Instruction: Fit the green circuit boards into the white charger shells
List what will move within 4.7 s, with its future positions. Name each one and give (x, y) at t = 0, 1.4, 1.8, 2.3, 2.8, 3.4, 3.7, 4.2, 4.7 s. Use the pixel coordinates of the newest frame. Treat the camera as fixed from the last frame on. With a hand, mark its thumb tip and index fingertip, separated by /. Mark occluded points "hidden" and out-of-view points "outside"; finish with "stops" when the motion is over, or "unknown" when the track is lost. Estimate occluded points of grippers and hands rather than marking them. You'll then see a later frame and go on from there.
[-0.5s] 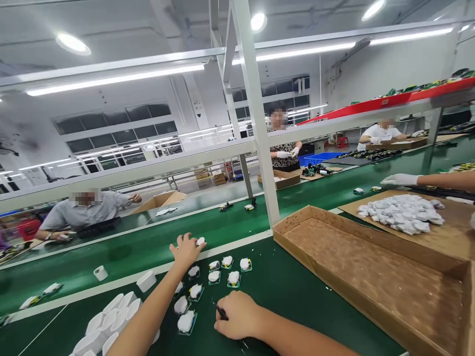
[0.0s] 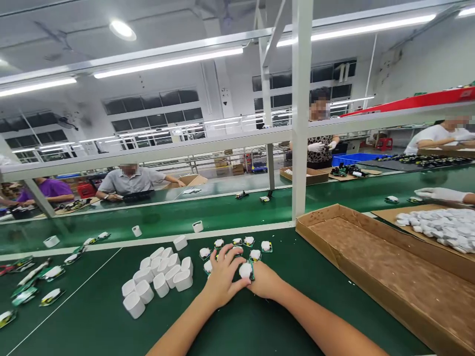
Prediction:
green circuit board with white top: (246, 270) (236, 268) (237, 269) (237, 270) (237, 270) (241, 276) (241, 277) (242, 271) (259, 261)
left hand: (247, 277)/(246, 263) (246, 277)/(243, 261) (246, 280)/(242, 261) (247, 282)/(242, 263) (246, 281)/(242, 263) (247, 283)/(244, 270) (248, 284)/(244, 271) (246, 279)/(245, 262) (236, 264)/(238, 259)
right hand: (245, 281)/(243, 279) (240, 274)/(235, 257) (242, 274)/(237, 257) (243, 274)/(236, 258) (242, 274)/(235, 259) (241, 281)/(236, 263) (240, 281)/(237, 265) (244, 275)/(241, 264) (259, 268)/(257, 257)

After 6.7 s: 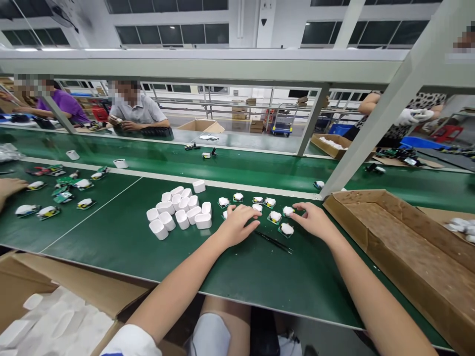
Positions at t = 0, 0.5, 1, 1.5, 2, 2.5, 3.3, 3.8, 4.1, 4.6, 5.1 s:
green circuit board with white top: (319, 185) (305, 180) (290, 175) (273, 212) (277, 212) (275, 216) (274, 221) (269, 222) (273, 219) (275, 220) (271, 222)
white charger shell: (203, 221) (203, 221) (206, 215) (209, 210) (250, 213) (252, 216) (251, 215) (256, 211) (257, 216) (265, 231) (262, 232)
left hand: (258, 221)/(261, 217) (268, 241)/(270, 237) (219, 211)/(211, 209) (213, 213)/(214, 212) (256, 218)/(255, 211) (259, 222)/(262, 210) (266, 226)/(253, 213) (262, 215)/(256, 201) (267, 231)/(264, 209) (274, 248)/(277, 225) (272, 246)/(274, 224)
right hand: (290, 211)/(291, 206) (297, 178)/(304, 171) (284, 173)/(287, 174) (275, 202)/(273, 200) (274, 218)/(272, 204) (274, 218)/(273, 210) (270, 235)/(268, 214) (266, 231)/(262, 211) (267, 232)/(267, 213) (268, 236)/(267, 217) (263, 240)/(262, 219)

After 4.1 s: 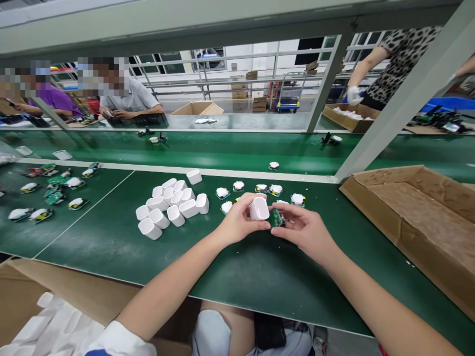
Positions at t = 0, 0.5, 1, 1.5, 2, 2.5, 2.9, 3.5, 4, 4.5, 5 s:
black tweezers: (281, 240) (281, 240) (281, 240) (281, 240) (281, 240) (281, 240) (281, 240) (271, 212) stops
green circuit board with white top: (277, 219) (274, 227) (271, 229) (272, 236) (270, 224) (272, 228) (258, 210) (259, 217) (258, 216) (252, 207) (254, 209)
white charger shell: (259, 209) (269, 228) (266, 229) (265, 232) (266, 222) (269, 228) (255, 209) (256, 217) (255, 216) (251, 208) (253, 210)
left hand: (272, 228)/(267, 200) (280, 249)/(283, 219) (278, 245)/(280, 218) (272, 240)/(280, 225) (272, 232)/(278, 213) (266, 229)/(280, 218) (263, 220)/(262, 200) (258, 224)/(262, 212) (251, 218)/(259, 211) (264, 215)/(255, 205) (258, 214)/(256, 205)
right hand: (272, 230)/(271, 206) (273, 235)/(270, 214) (267, 240)/(264, 216) (272, 242)/(264, 230) (265, 239)/(264, 208) (267, 230)/(268, 200) (288, 231)/(273, 223) (290, 220)/(276, 216) (294, 229)/(277, 223) (293, 221)/(274, 210) (294, 224)/(275, 211)

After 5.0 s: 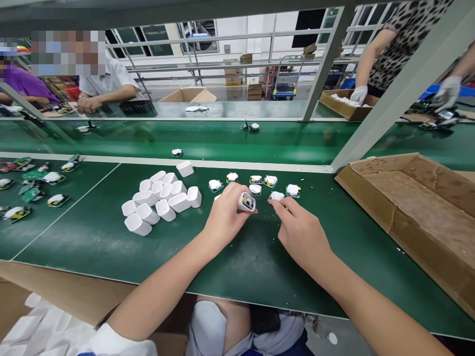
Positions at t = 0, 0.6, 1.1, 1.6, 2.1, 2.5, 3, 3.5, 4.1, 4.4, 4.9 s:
black tweezers: (266, 201) (265, 204) (270, 201) (266, 204) (267, 202) (264, 199) (245, 229) (250, 229) (256, 229) stops
white charger shell: (246, 203) (247, 203) (245, 197) (247, 202) (248, 202) (243, 198) (247, 149) (229, 153) stops
green circuit board with white top: (463, 165) (463, 165) (463, 165) (463, 165) (463, 165) (463, 165) (463, 165) (317, 149) (343, 172) (274, 221) (260, 250)
left hand: (252, 206)/(249, 198) (251, 206)/(250, 197) (254, 203)/(252, 193) (251, 203)/(253, 197) (255, 205)/(255, 199) (249, 201)/(248, 194) (249, 153)/(251, 139) (296, 160)/(289, 153) (267, 181)/(271, 168) (264, 213)/(259, 192) (217, 208)/(218, 191)
right hand: (288, 216)/(269, 202) (287, 218)/(269, 206) (292, 212)/(273, 200) (287, 218)/(268, 203) (291, 214)/(273, 204) (290, 216)/(272, 204) (250, 231)/(251, 228) (244, 235)/(249, 226) (279, 195)/(284, 177) (261, 219)/(264, 184) (266, 227)/(242, 220)

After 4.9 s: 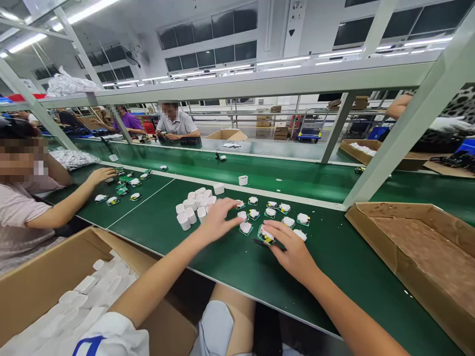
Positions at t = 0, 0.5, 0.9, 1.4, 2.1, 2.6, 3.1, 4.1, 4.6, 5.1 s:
green circuit board with white top: (267, 234) (274, 231) (278, 224) (286, 217) (278, 225) (277, 228) (276, 225) (277, 226) (277, 223) (265, 208)
white charger shell: (224, 209) (224, 209) (241, 202) (272, 223) (273, 230) (273, 230) (272, 226) (271, 226) (274, 225) (261, 213)
left hand: (241, 218)/(243, 207) (223, 215)/(225, 200) (245, 211)/(246, 195) (278, 238)/(280, 214) (281, 243)/(285, 218) (278, 245)/(280, 209) (277, 241)/(279, 207) (275, 237)/(274, 205) (276, 237)/(279, 209) (272, 224)/(263, 208)
right hand: (275, 240)/(258, 229) (271, 229)/(267, 219) (275, 228)/(274, 212) (280, 228)/(282, 209) (271, 236)/(272, 219) (271, 238)/(274, 220) (270, 236)/(274, 223) (267, 243)/(271, 220) (272, 232)/(278, 215) (277, 247)/(267, 242)

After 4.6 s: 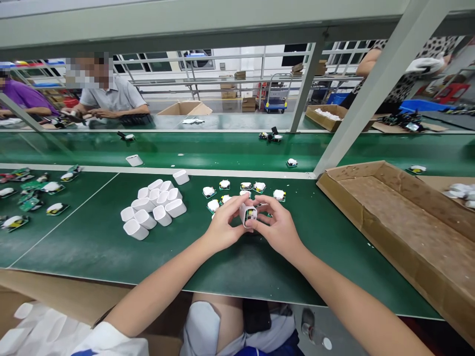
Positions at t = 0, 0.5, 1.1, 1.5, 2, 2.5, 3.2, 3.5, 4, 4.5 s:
black tweezers: (247, 233) (242, 232) (254, 207) (252, 205) (247, 207) (254, 205) (249, 210) (254, 205) (254, 207) (251, 211)
green circuit board with white top: (251, 215) (234, 199) (237, 202) (240, 206) (242, 209) (242, 209) (244, 214) stops
white charger shell: (248, 214) (232, 200) (236, 203) (238, 206) (240, 209) (239, 210) (242, 214) stops
left hand: (252, 224)/(252, 194) (247, 210)/(235, 193) (245, 208)/(243, 197) (244, 211)/(246, 199) (242, 213)/(248, 202) (247, 216)/(249, 203) stops
right hand: (247, 221)/(252, 199) (255, 230)/(245, 227) (261, 209)/(252, 201) (258, 211)/(251, 202) (259, 217)/(249, 207) (267, 212)/(254, 203) (268, 217)/(253, 210) (270, 211)/(259, 206) (268, 214)/(259, 209) (268, 218)/(256, 212)

